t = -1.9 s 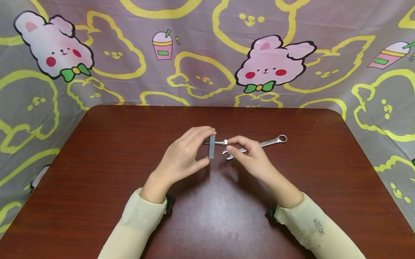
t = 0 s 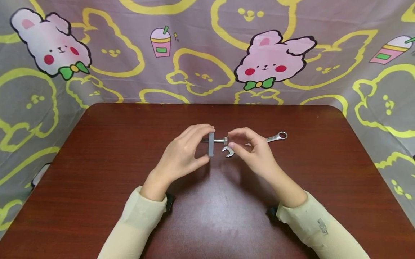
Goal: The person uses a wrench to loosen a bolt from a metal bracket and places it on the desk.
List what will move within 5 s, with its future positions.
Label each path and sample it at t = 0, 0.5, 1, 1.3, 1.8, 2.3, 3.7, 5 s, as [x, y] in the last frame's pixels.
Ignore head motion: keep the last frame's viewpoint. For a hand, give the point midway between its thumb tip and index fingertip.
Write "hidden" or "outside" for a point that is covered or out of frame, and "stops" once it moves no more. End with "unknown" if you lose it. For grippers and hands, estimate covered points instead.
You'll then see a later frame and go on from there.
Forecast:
right hand: [229, 141] [226, 145] [223, 142] [224, 144] [226, 144] [226, 144] [225, 145] [223, 148]

